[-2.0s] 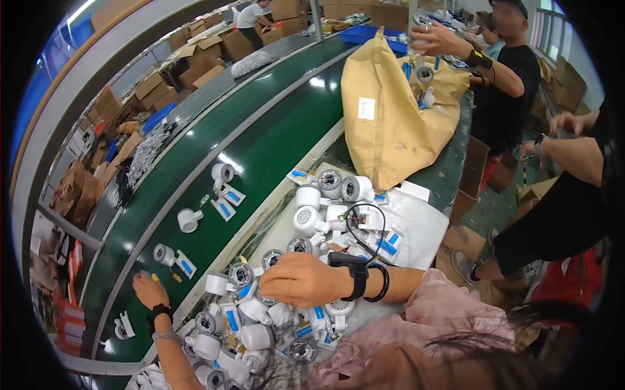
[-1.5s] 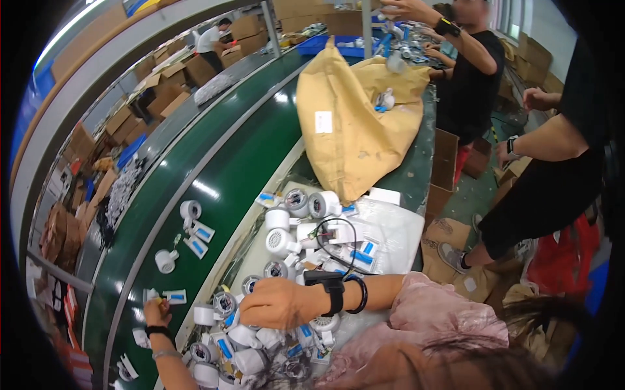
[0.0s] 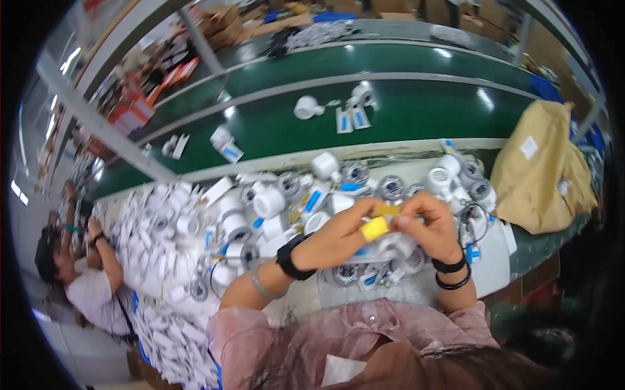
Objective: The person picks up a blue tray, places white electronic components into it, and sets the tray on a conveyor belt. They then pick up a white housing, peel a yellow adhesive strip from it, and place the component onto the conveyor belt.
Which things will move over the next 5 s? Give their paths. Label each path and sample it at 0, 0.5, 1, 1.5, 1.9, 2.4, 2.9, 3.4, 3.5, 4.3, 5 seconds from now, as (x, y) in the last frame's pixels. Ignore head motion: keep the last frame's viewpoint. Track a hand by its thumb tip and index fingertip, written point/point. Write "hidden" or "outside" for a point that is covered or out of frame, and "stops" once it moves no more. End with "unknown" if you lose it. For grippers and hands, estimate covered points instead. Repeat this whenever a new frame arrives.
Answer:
white mini fan assembly with blue battery: (387, 222) (388, 216) (371, 219) (378, 214) (378, 212) (383, 213) (368, 216) (350, 210) (354, 207) (350, 216) (390, 224)
left hand: (380, 232)/(383, 210) (359, 231)/(356, 211) (366, 239)/(370, 193) (359, 212)/(362, 180) (358, 212)/(363, 182) (365, 213)/(369, 186) (354, 209)/(361, 191) (343, 210)/(350, 192) (345, 210)/(351, 192) (348, 220)/(354, 197) (382, 240)/(373, 198)
right hand: (399, 222)/(401, 221) (406, 212)/(409, 206) (397, 224)/(398, 221) (393, 221)/(399, 215) (391, 217)/(395, 212) (393, 217)/(394, 212) (393, 217)/(394, 212) (376, 235)/(380, 226) (377, 228)/(381, 222) (378, 230)/(380, 225) (395, 222)/(396, 219)

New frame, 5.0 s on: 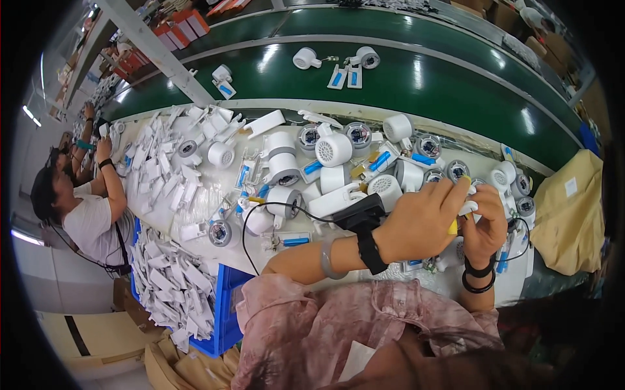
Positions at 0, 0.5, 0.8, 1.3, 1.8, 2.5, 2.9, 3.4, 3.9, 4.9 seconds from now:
white mini fan assembly with blue battery: (466, 210) (464, 207) (462, 207) (459, 197) (459, 200) (461, 200) (460, 201) (460, 196) (465, 201) (492, 206)
left hand: (452, 224)/(463, 178) (450, 221)/(463, 176) (447, 220)/(462, 175) (443, 211)/(450, 175) (431, 213)/(449, 181) (436, 220)/(452, 185) (438, 221)/(454, 184) (438, 212)/(450, 181) (450, 216)/(459, 191) (423, 198)/(423, 190)
right hand: (466, 209)/(473, 207) (464, 211)/(468, 203) (462, 210)/(467, 204) (468, 207)/(472, 202) (458, 212)/(463, 208) (456, 210)/(463, 207) (457, 210)/(463, 205) (453, 208)/(459, 203) (458, 213)/(464, 209) (442, 211)/(453, 205)

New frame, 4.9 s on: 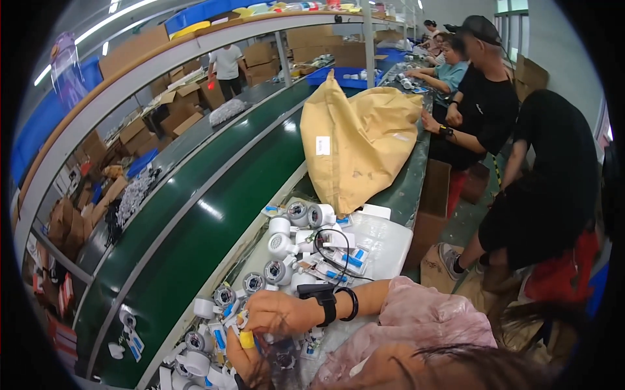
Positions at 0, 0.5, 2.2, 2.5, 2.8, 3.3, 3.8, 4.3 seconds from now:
white mini fan assembly with blue battery: (237, 322) (241, 329) (141, 312) (147, 305) (129, 330) stops
white mini fan assembly with blue battery: (131, 329) (131, 329) (131, 329) (131, 329) (131, 329) (104, 354) (108, 358) (84, 338)
white mini fan assembly with blue battery: (123, 350) (123, 350) (123, 350) (123, 350) (123, 350) (103, 369) (114, 369) (122, 363)
left hand: (248, 335)/(247, 328) (245, 334)/(248, 327) (140, 298)/(148, 301) (156, 285)/(159, 291) (121, 357)/(121, 365) (136, 358)/(126, 362) (143, 361)/(138, 359) (100, 352)/(106, 349)
right hand: (256, 332)/(251, 326) (252, 332)/(253, 327) (262, 321)/(254, 319) (266, 305)/(260, 304) (260, 317)/(254, 317) (263, 317)/(262, 322) (268, 318)/(262, 317) (266, 327)/(257, 328)

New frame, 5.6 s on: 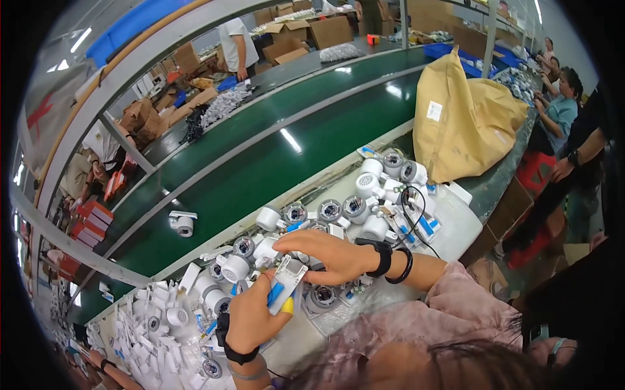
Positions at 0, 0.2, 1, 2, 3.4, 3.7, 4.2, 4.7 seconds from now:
white mini fan assembly with blue battery: (284, 280) (275, 283) (289, 248) (290, 244) (305, 248) (305, 245) (306, 248) (248, 212)
left hand: (289, 307)/(272, 273) (280, 305)/(262, 272) (282, 250)/(278, 234) (282, 244)/(289, 227) (298, 263)/(301, 238) (303, 257)/(302, 238) (299, 254)/(301, 245) (224, 197)/(235, 194)
right hand: (308, 276)/(278, 247) (306, 278)/(278, 242) (330, 227)/(320, 237) (314, 242)/(309, 236) (315, 248)/(309, 245) (314, 247)/(310, 241) (314, 251)/(311, 244) (312, 233)/(305, 219)

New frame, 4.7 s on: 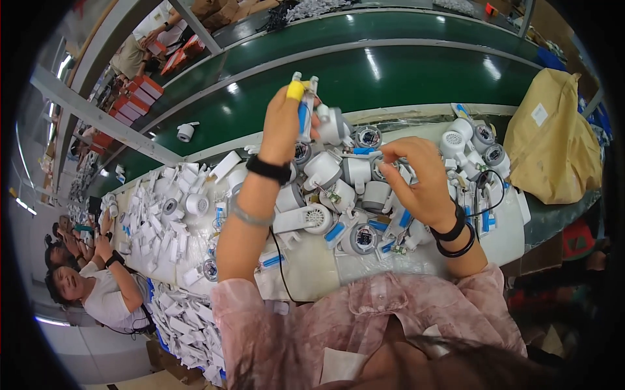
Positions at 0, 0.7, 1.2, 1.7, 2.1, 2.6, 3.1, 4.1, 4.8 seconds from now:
white mini fan assembly with blue battery: (316, 115) (269, 92) stops
white mini fan assembly with blue battery: (323, 171) (324, 188) (325, 195) (323, 190) (323, 172) (355, 159) (375, 161) (412, 172) (414, 183)
left hand: (297, 89)/(310, 91) (338, 228)/(330, 211) (336, 226)/(324, 206) (333, 205)/(326, 194) (307, 143)/(307, 145) (345, 155)/(353, 143) (365, 161)/(363, 132) (391, 211)/(376, 162) (384, 186)/(358, 132)
right hand: (387, 169)/(388, 150) (340, 191)/(323, 189) (316, 179)/(318, 174) (354, 182)/(352, 177) (370, 199)/(361, 191) (378, 164)/(376, 148) (394, 161)/(386, 152) (423, 135)/(422, 127) (425, 149)/(421, 140)

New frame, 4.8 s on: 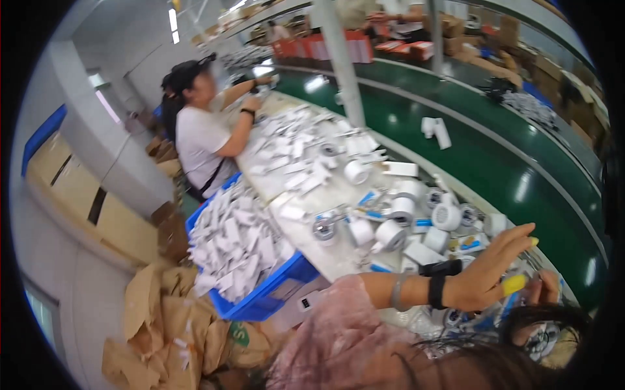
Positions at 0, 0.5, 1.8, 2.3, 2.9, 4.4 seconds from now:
white mini fan assembly with blue battery: (512, 300) (497, 301) (501, 292) (505, 282) (503, 277) (499, 277)
left hand: (515, 284)/(532, 239) (512, 268)/(517, 287) (512, 269)/(517, 278) (508, 272)/(518, 267) (499, 271)/(515, 253) (488, 285)/(509, 261)
right hand: (535, 283)/(539, 276) (534, 291)/(540, 283) (532, 288)/(533, 277) (525, 291)/(531, 282) (519, 285)/(523, 279) (510, 283)/(517, 277)

